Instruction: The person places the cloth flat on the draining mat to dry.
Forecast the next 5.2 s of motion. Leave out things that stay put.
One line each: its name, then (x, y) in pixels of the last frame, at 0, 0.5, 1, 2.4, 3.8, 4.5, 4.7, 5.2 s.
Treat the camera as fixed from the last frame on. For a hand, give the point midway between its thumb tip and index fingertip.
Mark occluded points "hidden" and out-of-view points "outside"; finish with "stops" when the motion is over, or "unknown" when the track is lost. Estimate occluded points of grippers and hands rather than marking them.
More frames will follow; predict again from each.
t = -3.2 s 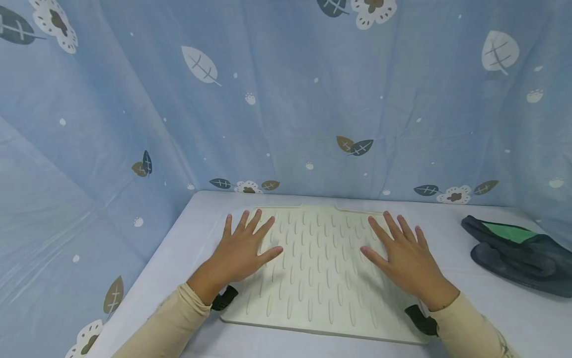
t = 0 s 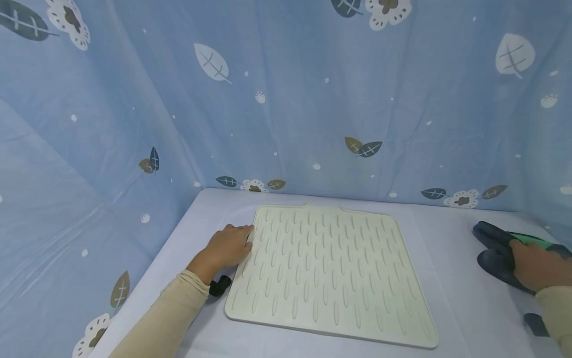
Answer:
dark gray and green cloth: hidden hidden hidden (439, 234) (380, 229) (348, 241) (344, 243) (344, 250)

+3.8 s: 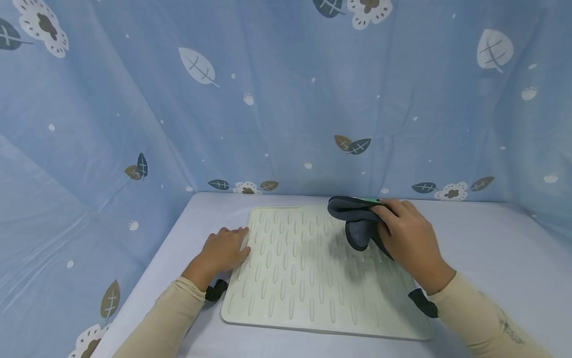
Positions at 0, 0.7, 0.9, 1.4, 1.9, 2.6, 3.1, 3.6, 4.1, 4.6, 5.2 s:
dark gray and green cloth: (366, 223) (335, 235) (332, 238) (333, 245) (334, 248) (337, 249) stops
right hand: (377, 217) (341, 230) (334, 232) (325, 242) (324, 253) (349, 247) (371, 254) (373, 264) stops

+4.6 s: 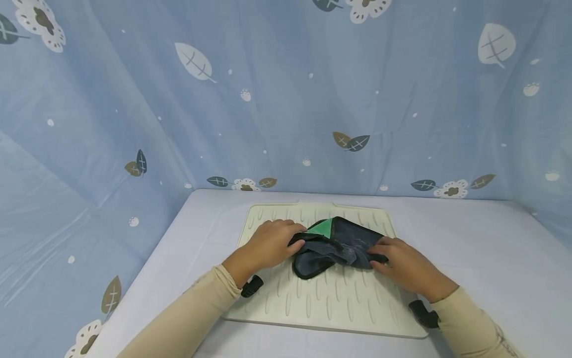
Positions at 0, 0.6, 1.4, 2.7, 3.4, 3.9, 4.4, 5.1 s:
left hand: (304, 240) (301, 237) (286, 220) (277, 223) (280, 235) (293, 257) (297, 266) (294, 270)

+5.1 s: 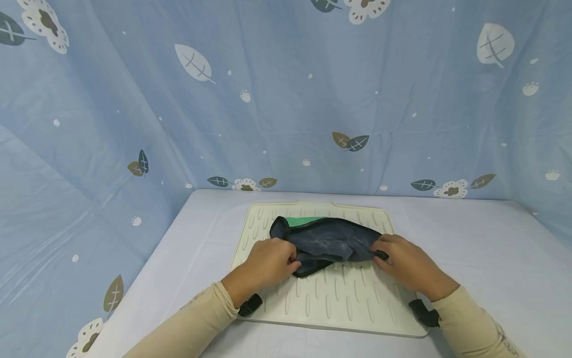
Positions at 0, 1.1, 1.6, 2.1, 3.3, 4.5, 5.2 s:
dark gray and green cloth: (329, 244) (322, 249) (320, 258) (319, 263) (324, 264) (334, 259) (343, 261)
left hand: (294, 268) (274, 267) (269, 285) (270, 297) stops
right hand: (373, 258) (365, 268) (360, 283) (359, 289) (324, 233) (352, 221) (380, 229)

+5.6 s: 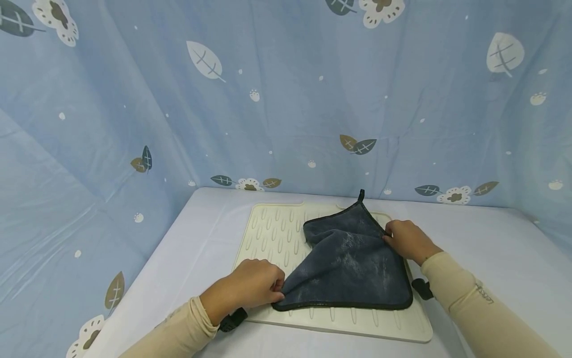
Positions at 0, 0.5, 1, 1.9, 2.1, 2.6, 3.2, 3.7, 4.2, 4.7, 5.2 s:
left hand: (276, 302) (276, 301) (276, 301) (284, 287) (291, 284) (299, 299) (296, 284) (292, 273) (289, 260) (281, 257) (272, 269)
right hand: (386, 241) (371, 245) (355, 282) (358, 302) (359, 301) (362, 287) (365, 288) (363, 297) (359, 305) (352, 315) (349, 318)

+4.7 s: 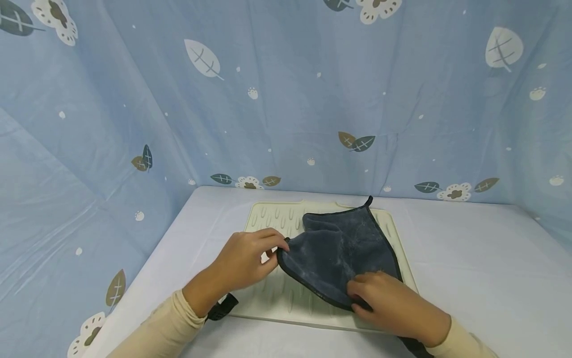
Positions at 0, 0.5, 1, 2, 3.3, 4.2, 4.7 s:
left hand: (280, 254) (271, 266) (265, 284) (285, 247) (307, 231) (317, 221) (315, 215)
right hand: (351, 311) (348, 315) (348, 315) (357, 298) stops

